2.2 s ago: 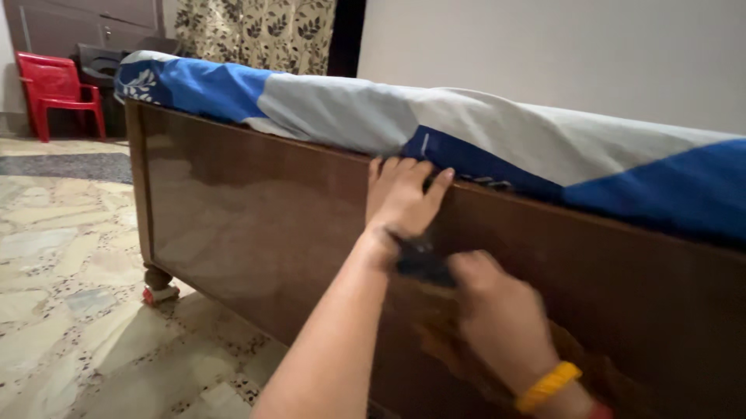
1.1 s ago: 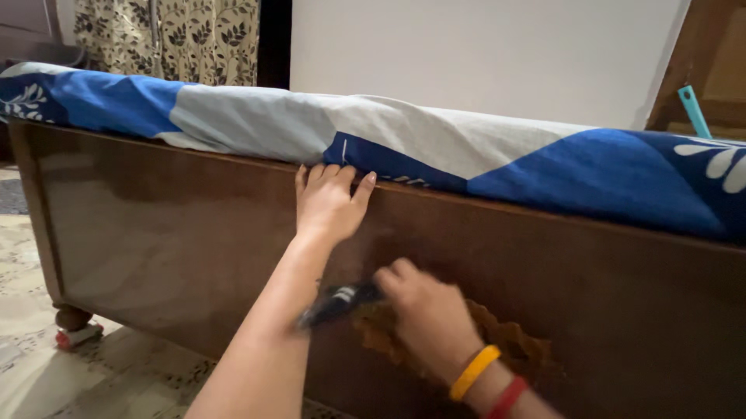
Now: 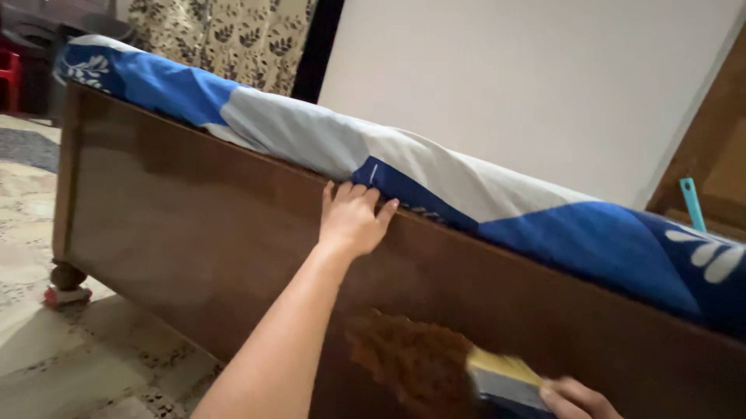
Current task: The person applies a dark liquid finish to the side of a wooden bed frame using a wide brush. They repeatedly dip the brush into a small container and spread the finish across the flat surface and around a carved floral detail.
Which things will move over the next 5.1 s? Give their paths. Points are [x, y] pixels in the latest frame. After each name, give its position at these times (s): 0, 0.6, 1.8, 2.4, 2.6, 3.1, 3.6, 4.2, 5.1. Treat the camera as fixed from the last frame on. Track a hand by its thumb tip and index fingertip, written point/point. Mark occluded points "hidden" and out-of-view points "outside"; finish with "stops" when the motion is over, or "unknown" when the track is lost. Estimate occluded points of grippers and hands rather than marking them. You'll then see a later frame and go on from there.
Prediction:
wide paintbrush with dark handle: [513, 393] [493, 359] [375, 256] [357, 268] [326, 279] [299, 299] [297, 298] [336, 324] [336, 254]
left hand: [394, 203]/[375, 198] [389, 203]/[370, 203] [384, 199]/[368, 194] [357, 246]/[358, 204] [354, 293]/[350, 255] [319, 298]/[316, 304] [313, 295]/[305, 299] [348, 335]/[335, 332] [355, 251]/[343, 258]
right hand: [559, 389]/[548, 376] [503, 370]/[500, 350] [398, 287]/[397, 256] [391, 297]/[385, 263] [378, 309]/[367, 278] [396, 314]/[406, 297] [405, 348]/[409, 350] [405, 347]/[410, 348] [414, 344]/[421, 344]

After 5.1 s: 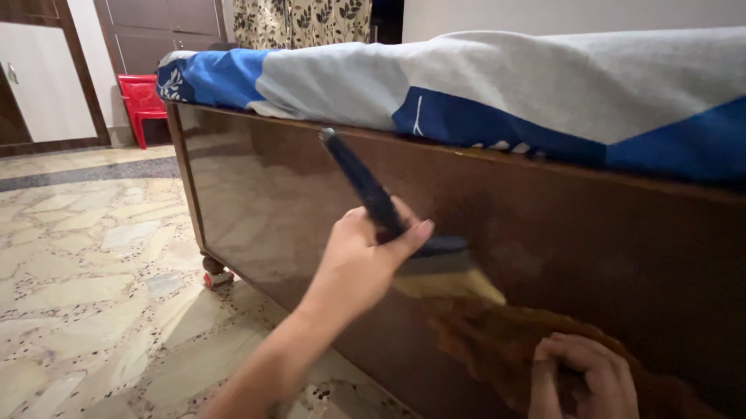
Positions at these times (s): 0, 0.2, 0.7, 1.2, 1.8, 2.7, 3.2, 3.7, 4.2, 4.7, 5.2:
wide paintbrush with dark handle: [402, 233] [373, 228] [426, 258] [399, 239] [379, 227] [398, 337] [372, 338] [404, 387] [383, 382] [382, 383] [439, 414]
left hand: [429, 227]/[414, 237] [404, 229]/[384, 235] [451, 267]/[435, 267] [435, 232]/[421, 243] [423, 225]/[415, 235] [425, 329]/[418, 340] [404, 331]/[403, 338] [420, 395]/[408, 394] [399, 403]/[390, 392] [417, 390]/[411, 392] outside
right hand: [543, 349]/[554, 350] [552, 348]/[560, 350] [555, 349]/[567, 350] [555, 346]/[565, 343] [553, 354]/[563, 346] [554, 346]/[559, 341] [543, 343]/[543, 342] [522, 364]/[530, 362] [544, 363]/[556, 368] [564, 373]/[571, 374] [559, 356]/[571, 354]

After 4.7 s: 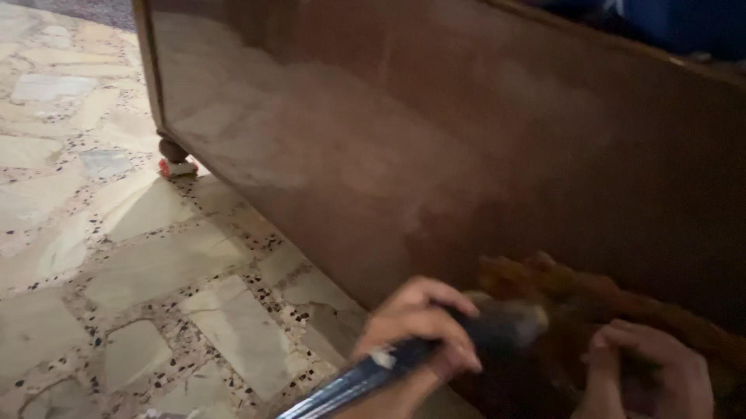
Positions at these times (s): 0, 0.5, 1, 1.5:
wide paintbrush with dark handle: [431, 347] [483, 381] [457, 288] [427, 280]
left hand: [485, 364]/[470, 363] outside/[478, 418] [500, 288]/[490, 306] [427, 264]/[436, 276]
right hand: [611, 344]/[621, 347] [645, 335]/[663, 336] [738, 348]/outside outside

